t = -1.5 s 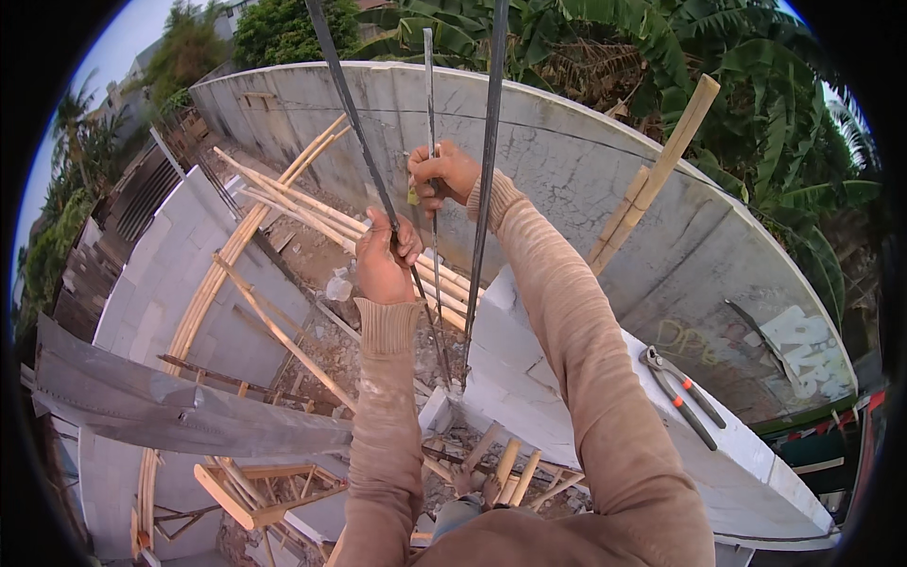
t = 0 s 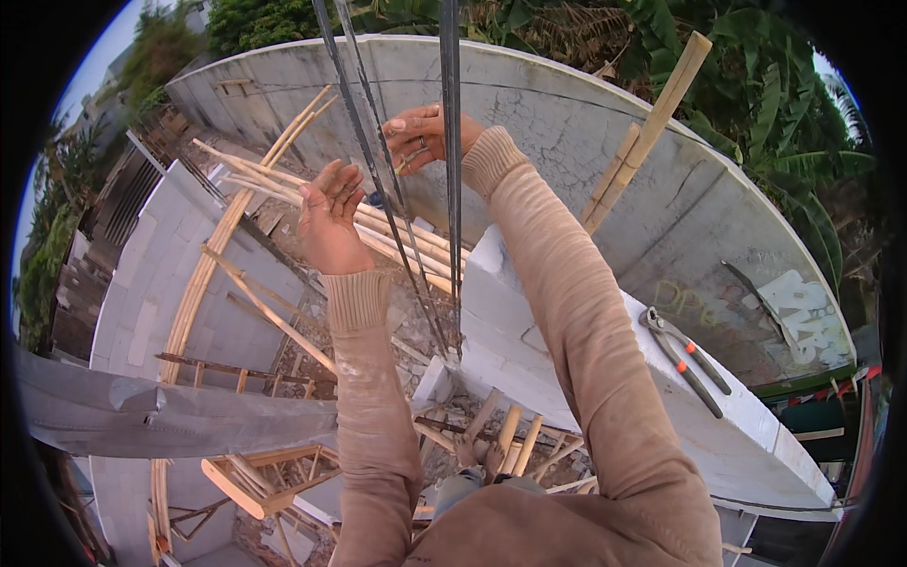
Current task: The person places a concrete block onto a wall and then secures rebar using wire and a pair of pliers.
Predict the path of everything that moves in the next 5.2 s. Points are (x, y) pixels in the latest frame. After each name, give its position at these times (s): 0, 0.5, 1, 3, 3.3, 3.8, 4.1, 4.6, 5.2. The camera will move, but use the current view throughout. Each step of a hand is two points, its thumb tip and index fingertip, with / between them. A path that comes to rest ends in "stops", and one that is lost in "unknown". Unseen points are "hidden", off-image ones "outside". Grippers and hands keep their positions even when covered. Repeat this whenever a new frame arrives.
left hand: (303, 188)/(338, 170) (403, 346)/(418, 342) (413, 333)/(427, 330) (419, 343)/(438, 342) (422, 341)/(442, 339) (423, 342)/(440, 337) (413, 355)/(430, 351) (439, 525)/(437, 523) (411, 372)/(424, 370)
right hand: (392, 119)/(385, 133) (435, 81)/(419, 109) (441, 98)/(431, 119) (448, 320)/(436, 327) (449, 310)/(440, 319) (443, 306)/(440, 314) (429, 365)/(434, 356) (575, 460)/(588, 431) (659, 373)/(697, 340)

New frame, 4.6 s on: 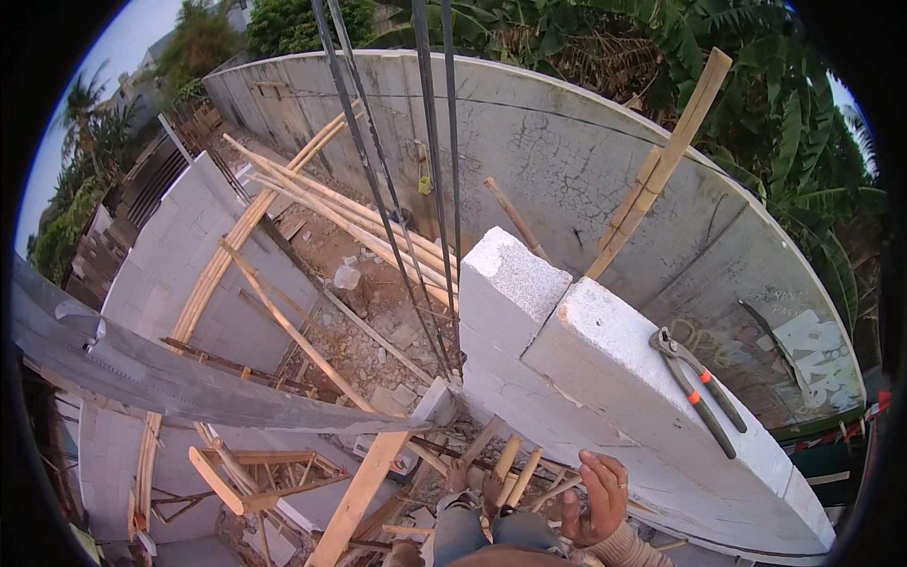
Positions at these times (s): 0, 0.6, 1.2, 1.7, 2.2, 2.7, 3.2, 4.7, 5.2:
pliers with orange and black handles: (696, 386) (689, 385) (690, 378) (700, 373) (480, 437) (449, 373) (443, 377) (451, 350) (451, 357)
left hand: (421, 549)/(419, 547) (403, 388)/(418, 387) (364, 274)/(381, 267) (450, 474)/(465, 477) (388, 481)/(405, 478) (373, 257)/(396, 253) (390, 250)/(405, 269) (403, 263)/(405, 281) (400, 262)/(404, 278)
right hand: (566, 497)/(582, 465) (667, 404)/(711, 368) (677, 398)/(710, 365) (701, 403)/(721, 368) (481, 438)/(481, 440) (437, 386)/(453, 367) (436, 390)/(451, 375) (433, 371)/(453, 365) (438, 379)/(454, 372)

